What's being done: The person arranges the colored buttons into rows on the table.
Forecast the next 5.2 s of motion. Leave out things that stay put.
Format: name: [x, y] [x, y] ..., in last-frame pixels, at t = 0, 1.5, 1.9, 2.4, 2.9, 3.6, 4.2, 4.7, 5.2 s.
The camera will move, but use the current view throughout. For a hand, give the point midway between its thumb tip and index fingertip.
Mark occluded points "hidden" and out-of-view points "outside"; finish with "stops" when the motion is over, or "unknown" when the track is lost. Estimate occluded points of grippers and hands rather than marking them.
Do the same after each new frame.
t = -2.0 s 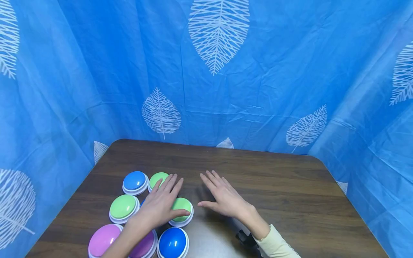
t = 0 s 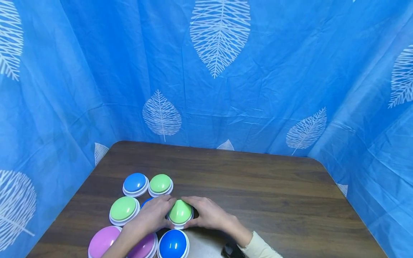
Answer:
green dome button with white base: [181, 213] [188, 196] [191, 192] stops
left hand: [175, 217] [184, 197] [187, 194] [191, 191] [191, 191] [190, 192] [189, 193] [185, 198] [181, 231]
right hand: [183, 213] [191, 194] [193, 191] [197, 189] [196, 189] [195, 190] [196, 190] [198, 186] [193, 209]

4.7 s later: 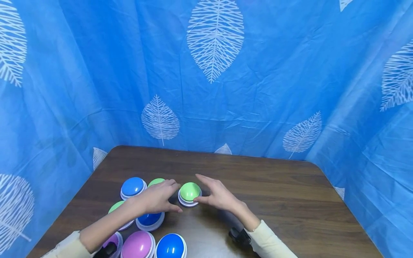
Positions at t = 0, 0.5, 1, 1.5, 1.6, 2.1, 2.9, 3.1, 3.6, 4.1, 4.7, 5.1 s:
dark blue dome button with white base: [170, 248] [170, 248] [170, 248] [170, 248] [170, 248] [171, 246] [182, 226] [191, 217] [209, 203] [217, 196] [215, 193] [214, 192]
left hand: [182, 200] [178, 232] [170, 245] [168, 246] [167, 246] [168, 253] [179, 227] [188, 218] [206, 204] [215, 197] [213, 194] [212, 193]
right hand: [195, 188] [189, 211] [185, 237] [177, 249] [176, 250] [172, 250] [186, 224] [194, 216] [214, 202] [220, 195] [219, 192] [218, 191]

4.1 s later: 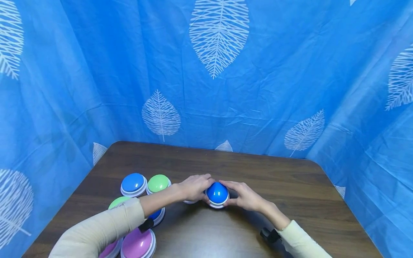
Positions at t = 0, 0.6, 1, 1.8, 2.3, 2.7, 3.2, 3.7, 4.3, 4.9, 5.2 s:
left hand: [215, 195] [214, 191] [213, 191] [206, 185] [191, 186] [166, 195] [149, 208] [148, 212] [149, 211] stops
right hand: [221, 193] [220, 190] [218, 189] [216, 187] [197, 191] [175, 194] [160, 204] [155, 209] [154, 210] [154, 209] [155, 207]

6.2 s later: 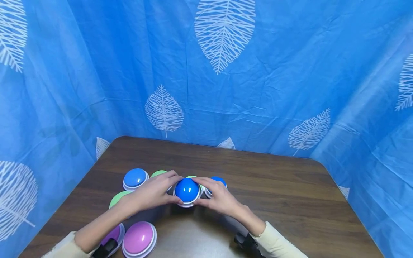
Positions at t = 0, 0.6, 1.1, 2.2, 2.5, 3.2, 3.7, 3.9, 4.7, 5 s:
dark blue dome button with white base: [187, 192] [211, 190] [224, 190] [243, 192] [242, 191] [241, 189] stops
left hand: [184, 192] [208, 191] [223, 190] [243, 192] [243, 191] [240, 190] [240, 190] [239, 190] [222, 180] [204, 175]
right hand: [192, 192] [217, 191] [232, 191] [251, 193] [250, 191] [247, 189] [246, 189] [245, 190] [230, 179] [217, 177]

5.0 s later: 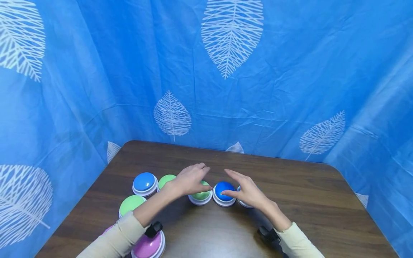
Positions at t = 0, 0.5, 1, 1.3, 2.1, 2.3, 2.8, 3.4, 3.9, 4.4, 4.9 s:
green dome button with white base: [168, 185] [168, 185] [168, 185] [169, 185] [168, 185] [169, 183] [179, 176] [202, 173] [222, 174] [246, 179] [265, 188]
left hand: [212, 180] [187, 181] [172, 186] [166, 190] [164, 190] [165, 188] [176, 180] [200, 176] [221, 176] [244, 181] [263, 190]
right hand: [225, 182] [200, 181] [181, 183] [175, 184] [170, 188] [170, 186] [181, 176] [206, 172] [227, 174] [251, 179] [271, 187]

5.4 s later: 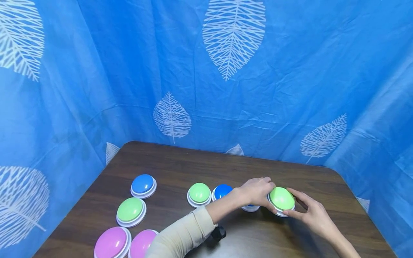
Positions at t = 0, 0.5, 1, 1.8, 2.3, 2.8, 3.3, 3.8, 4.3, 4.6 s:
green dome button with white base: [281, 201] [279, 205] [276, 206] stops
left hand: [277, 203] [275, 209] [271, 210] [272, 210] [271, 210] [265, 206] [242, 207] [200, 216] [157, 231] [141, 243]
right hand: [286, 200] [284, 205] [280, 206] [280, 205] [279, 204] [272, 198] [251, 196] [214, 205] [180, 224] [167, 231]

